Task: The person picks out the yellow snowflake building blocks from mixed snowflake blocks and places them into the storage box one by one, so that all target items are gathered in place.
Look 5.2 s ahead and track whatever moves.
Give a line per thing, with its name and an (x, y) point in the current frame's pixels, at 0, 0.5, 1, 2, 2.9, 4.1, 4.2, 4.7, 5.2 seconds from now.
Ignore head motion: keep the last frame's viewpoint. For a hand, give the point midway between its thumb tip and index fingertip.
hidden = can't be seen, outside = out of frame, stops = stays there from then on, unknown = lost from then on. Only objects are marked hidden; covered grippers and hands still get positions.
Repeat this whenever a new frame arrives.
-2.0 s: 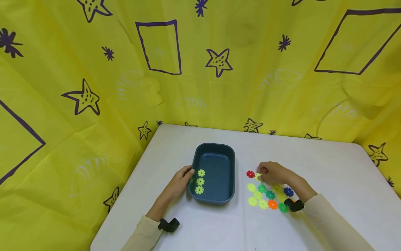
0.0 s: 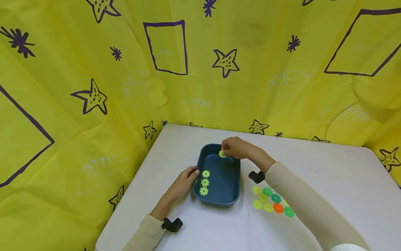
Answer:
yellow snowflake block: (222, 154) (212, 161) (208, 162) (206, 166) stops
right hand: (226, 154) (215, 161) (212, 163) (209, 163) (212, 160) (288, 193) stops

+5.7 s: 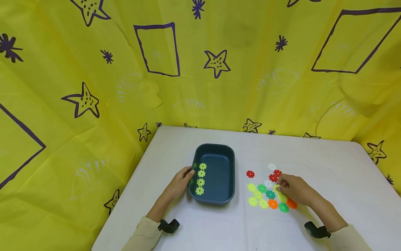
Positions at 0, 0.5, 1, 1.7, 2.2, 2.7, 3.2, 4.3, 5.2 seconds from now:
yellow snowflake block: (276, 188) (277, 188) (263, 168) (221, 151) (210, 155) (206, 157) (205, 158) stops
right hand: (282, 189) (281, 189) (268, 170) (225, 151) (214, 154) (211, 154) (209, 154) (207, 154) (230, 150)

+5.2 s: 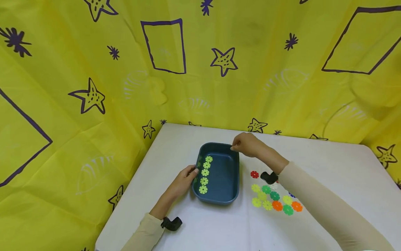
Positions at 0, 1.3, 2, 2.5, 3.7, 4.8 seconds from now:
yellow snowflake block: (256, 188) (255, 187) (255, 186) (254, 186) (242, 162) (213, 188)
right hand: (235, 149) (259, 188) (258, 190) (256, 189) (246, 165) (215, 187)

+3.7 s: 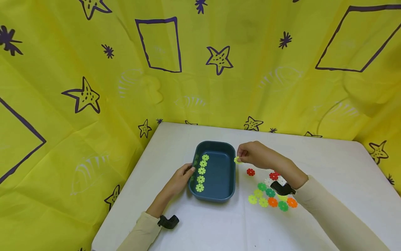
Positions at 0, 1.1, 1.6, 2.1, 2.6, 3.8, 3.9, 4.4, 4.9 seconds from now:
yellow snowflake block: (237, 160) (210, 186) stops
right hand: (242, 162) (212, 185) (212, 187) (212, 187) (218, 174) (281, 195) stops

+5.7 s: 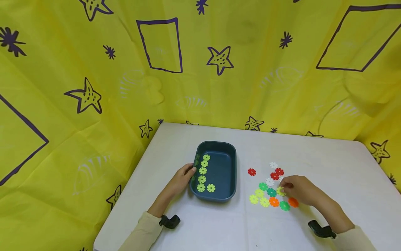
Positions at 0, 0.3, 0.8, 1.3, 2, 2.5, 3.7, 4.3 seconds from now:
yellow snowflake block: (281, 191) (278, 185) (257, 160) (231, 157) (212, 169) (210, 172) (210, 179) (211, 179)
right hand: (285, 191) (284, 185) (261, 160) (235, 156) (215, 168) (214, 172) (215, 177) (217, 173)

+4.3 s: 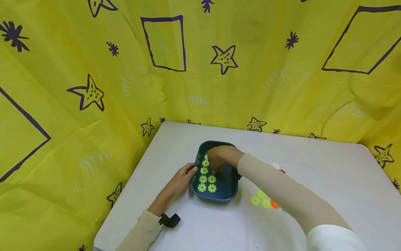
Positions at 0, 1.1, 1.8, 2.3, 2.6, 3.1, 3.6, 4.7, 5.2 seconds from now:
yellow snowflake block: (266, 204) (266, 204) (266, 202) (264, 204) (265, 204) (266, 194) (260, 173) (222, 161) (215, 166)
right hand: (219, 173) (274, 191) (270, 205) (271, 205) (271, 206) (273, 196) (265, 176) (227, 162) (221, 167)

